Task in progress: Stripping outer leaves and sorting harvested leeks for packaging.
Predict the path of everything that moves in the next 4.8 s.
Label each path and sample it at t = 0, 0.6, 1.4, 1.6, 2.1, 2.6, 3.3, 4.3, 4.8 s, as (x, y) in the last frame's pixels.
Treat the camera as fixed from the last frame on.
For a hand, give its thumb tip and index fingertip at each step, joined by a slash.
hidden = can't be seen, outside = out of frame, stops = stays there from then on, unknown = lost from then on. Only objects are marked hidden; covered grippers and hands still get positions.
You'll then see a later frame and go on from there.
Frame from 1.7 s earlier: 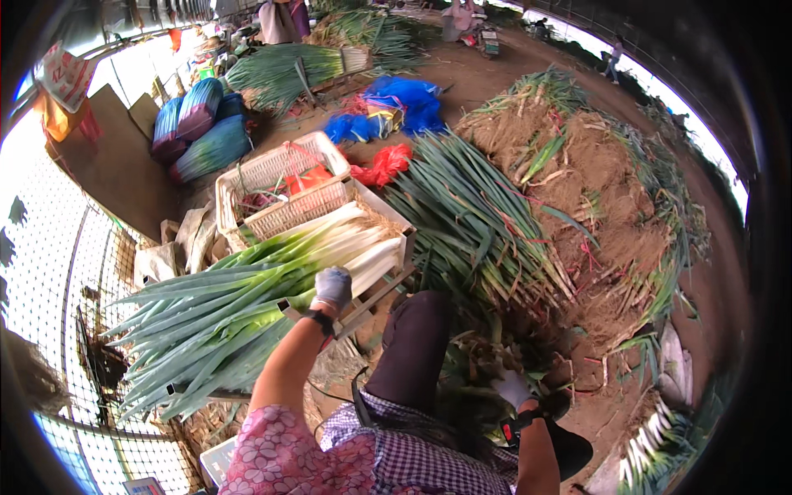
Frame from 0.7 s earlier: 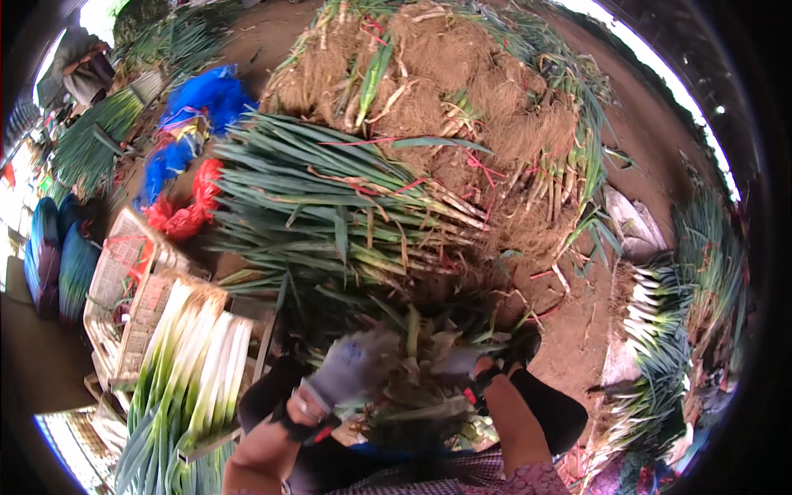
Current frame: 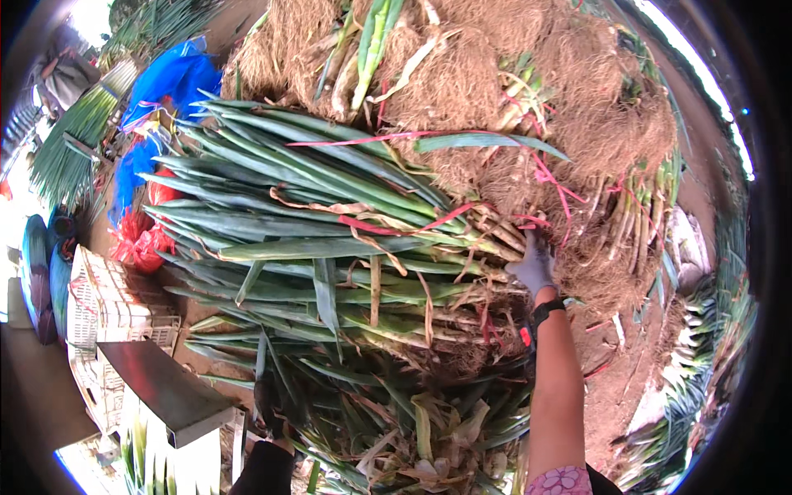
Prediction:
large leek with long green leaves: (415, 204) (373, 255) outside outside (218, 491) (131, 487) outside outside outside
left hand: outside/(364, 478) outside/(389, 489) outside outside outside outside/(137, 485) outside outside outside
right hand: (500, 265)/(516, 230) (479, 358)/(485, 327) outside outside outside outside/(418, 492) outside outside outside

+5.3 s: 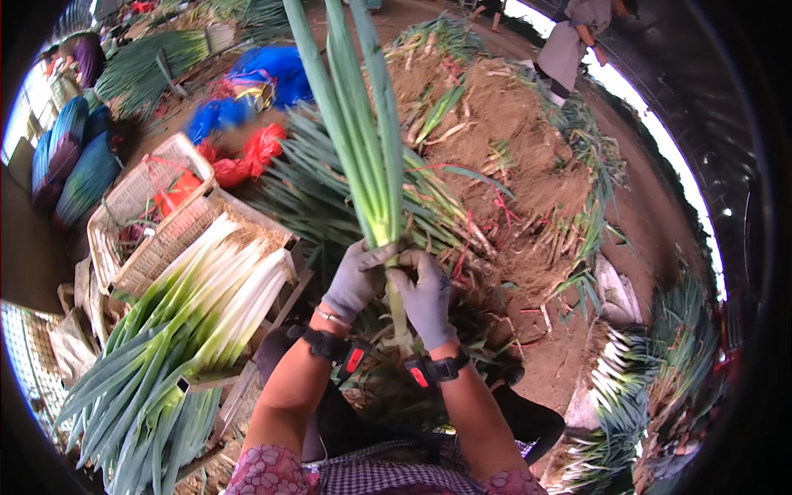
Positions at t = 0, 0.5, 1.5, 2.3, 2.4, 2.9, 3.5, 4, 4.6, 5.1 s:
large leek with long green leaves: (386, 238) (365, 231) (364, 229) (325, 214) (325, 216) (329, 193) (324, 206) (314, 210) (345, 219) (354, 229)
left hand: (379, 242)/(392, 235) (366, 237)/(383, 236) (359, 234)/(379, 239) (332, 241)/(332, 234) (333, 248)/(332, 232) (350, 232)/(355, 223) (345, 234)/(351, 221) (332, 223)/(332, 217) (348, 221)/(351, 215) (361, 231)/(356, 227)
right hand: (390, 271)/(403, 258) (379, 285)/(390, 274) (384, 290)/(383, 285) (345, 268)/(349, 274) (343, 264)/(349, 272) (382, 279)/(377, 279) (415, 341)/(413, 343) (420, 339)/(421, 332) (375, 291)/(390, 273) (380, 288)/(395, 281)

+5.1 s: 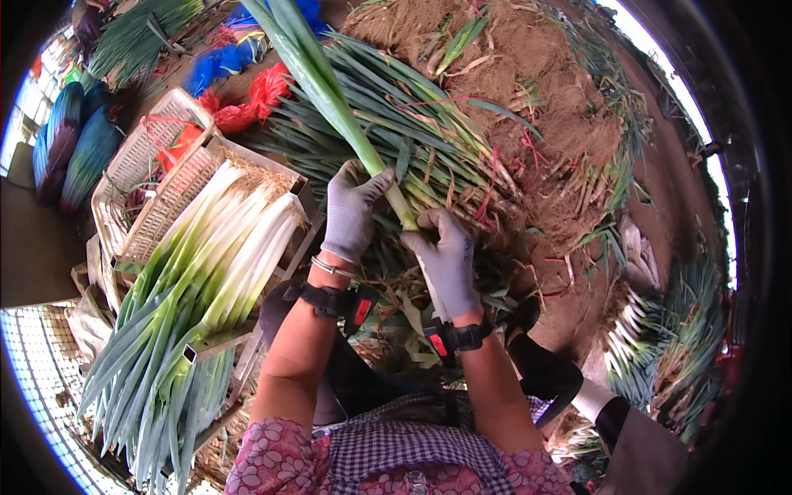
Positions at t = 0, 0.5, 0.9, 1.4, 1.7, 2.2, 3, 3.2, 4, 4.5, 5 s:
large leek with long green leaves: (375, 167) (361, 160) (366, 161) (363, 156) (354, 152) (360, 160) (360, 161) (319, 169) (345, 171) (343, 171) (393, 174)
leek with thick white stalk: hidden hidden hidden hidden hidden hidden hidden hidden (466, 146) (458, 127) (445, 145)
left hand: (382, 169)/(377, 165) (371, 166)/(364, 163) (371, 163)/(369, 161) (372, 164)/(367, 159) (365, 164)/(359, 163) (373, 174)/(374, 175) (379, 170)/(383, 180) (350, 166)/(355, 176) (364, 176)/(364, 184) (359, 180)/(359, 179) (415, 178)/(414, 180)
right hand: (405, 236)/(422, 228) (446, 242)/(442, 244) (401, 249)/(412, 244) (411, 254)/(423, 239) (394, 283)/(403, 278) (409, 322)/(418, 313) (422, 279)/(416, 277) (448, 341)/(443, 328) (494, 228)/(503, 219) (495, 187)/(504, 177) (444, 219)/(447, 220)

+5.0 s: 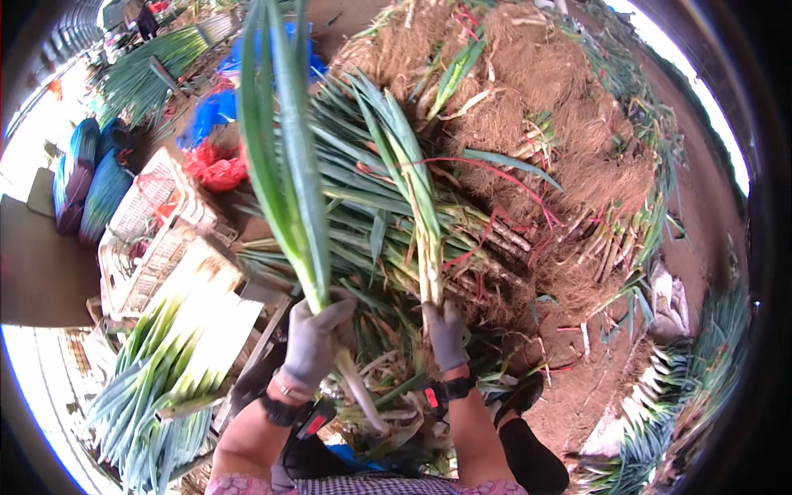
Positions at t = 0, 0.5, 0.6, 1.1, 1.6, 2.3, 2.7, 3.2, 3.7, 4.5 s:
large leek with long green leaves: (317, 295) (345, 315) (338, 321) (248, 280) (261, 314) (292, 309) (281, 295) (255, 323) (266, 326) (250, 281)
leek with thick white stalk: (422, 223) (363, 365) (346, 361) (277, 303) (298, 346) (314, 352) (308, 334) (281, 372) (280, 366) (278, 302)
thin leek with yellowish leaves: (434, 235) (401, 240) stops
left hand: (344, 299)/(346, 299) (368, 323)/(371, 336) (364, 328)/(368, 334) (275, 295)/(274, 289) (284, 329)/(293, 319) (304, 326)/(314, 320) (306, 316)/(314, 303) (272, 355)/(293, 300) (300, 355)/(303, 334) (272, 288)/(274, 278)
right hand: (421, 310)/(428, 307) (407, 428)/(425, 416) (399, 414)/(419, 399) (369, 373)/(379, 354) (344, 383)/(348, 368) (344, 391)/(350, 387) (397, 401)/(418, 378) (310, 397)/(318, 367) (317, 378)/(337, 363) (401, 422)/(408, 412)

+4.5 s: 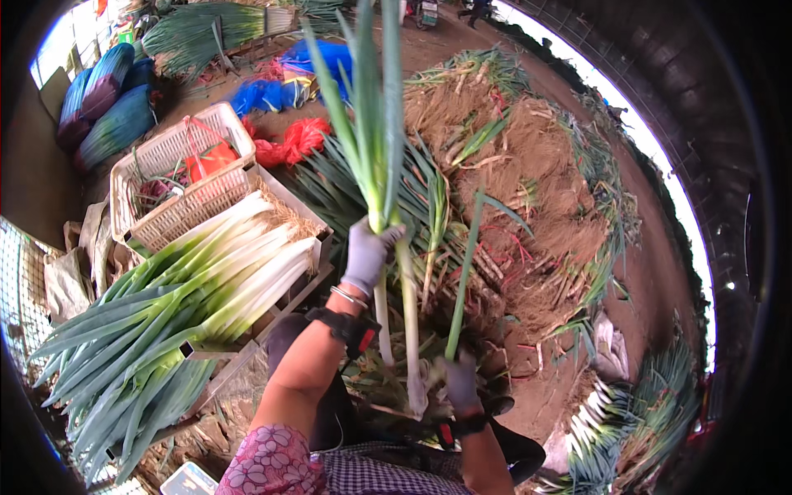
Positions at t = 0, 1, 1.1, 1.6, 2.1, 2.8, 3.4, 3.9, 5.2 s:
large leek with long green leaves: (376, 220) (396, 235) (396, 236) (397, 236) (394, 229) (373, 217) (382, 225) (385, 227) (410, 256)
leek with thick white stalk: (400, 238) (415, 265) (415, 268) (415, 267) (410, 263) (396, 246) (406, 257) (409, 257) (422, 272)
left hand: (402, 226)/(395, 223) (421, 245)/(413, 245) (422, 245)/(412, 243) (423, 243)/(412, 234) (418, 241)/(406, 227) (405, 223)/(397, 217) (403, 228)/(397, 225) (408, 230)/(402, 230) (430, 260)/(428, 268)
right hand: (435, 365)/(438, 359) (409, 305)/(421, 298) (411, 297)/(422, 292) (399, 304)/(404, 298) (421, 312)/(429, 310) (430, 349)/(432, 350) (453, 355)/(457, 347) (469, 366)/(480, 353) (431, 351)/(427, 345)

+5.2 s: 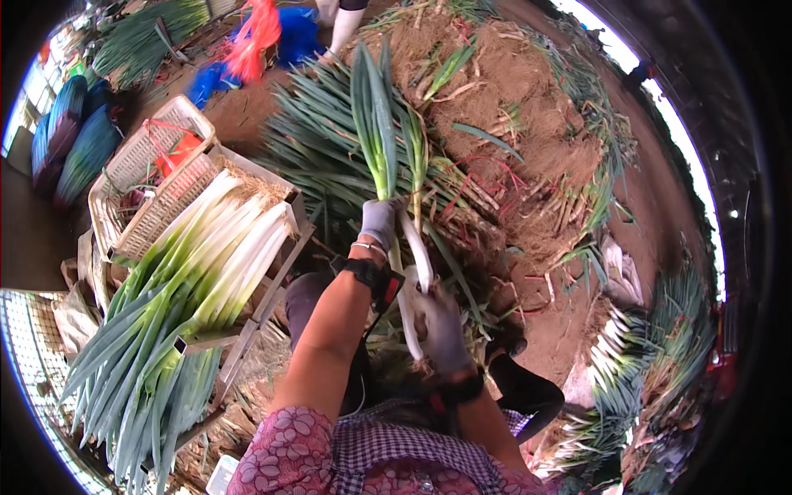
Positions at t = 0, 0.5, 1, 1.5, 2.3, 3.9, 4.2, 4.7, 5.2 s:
large leek with long green leaves: (385, 198) (396, 201) (355, 173) (420, 249) hidden (150, 285) (157, 277) (160, 269) hidden
leek with thick white stalk: (401, 213) (414, 209) (369, 166) (437, 233) hidden (151, 265) (158, 257) (161, 249) hidden
left hand: (407, 197)/(407, 206) (414, 195)/(413, 207) (364, 161)/(375, 164) (455, 238)/(454, 214) (71, 178)/(55, 67) (180, 269)/(170, 249) (185, 264)/(175, 245) (191, 243)/(183, 224) (355, 193)/(360, 184)
right hand: (420, 297)/(415, 292) (464, 310)/(473, 287) (453, 335)/(459, 315) (495, 276)/(490, 245) (644, 244)/(616, 163) (379, 336)/(362, 320) (378, 336)/(367, 321) (414, 305)/(407, 296) (412, 252)/(409, 251)

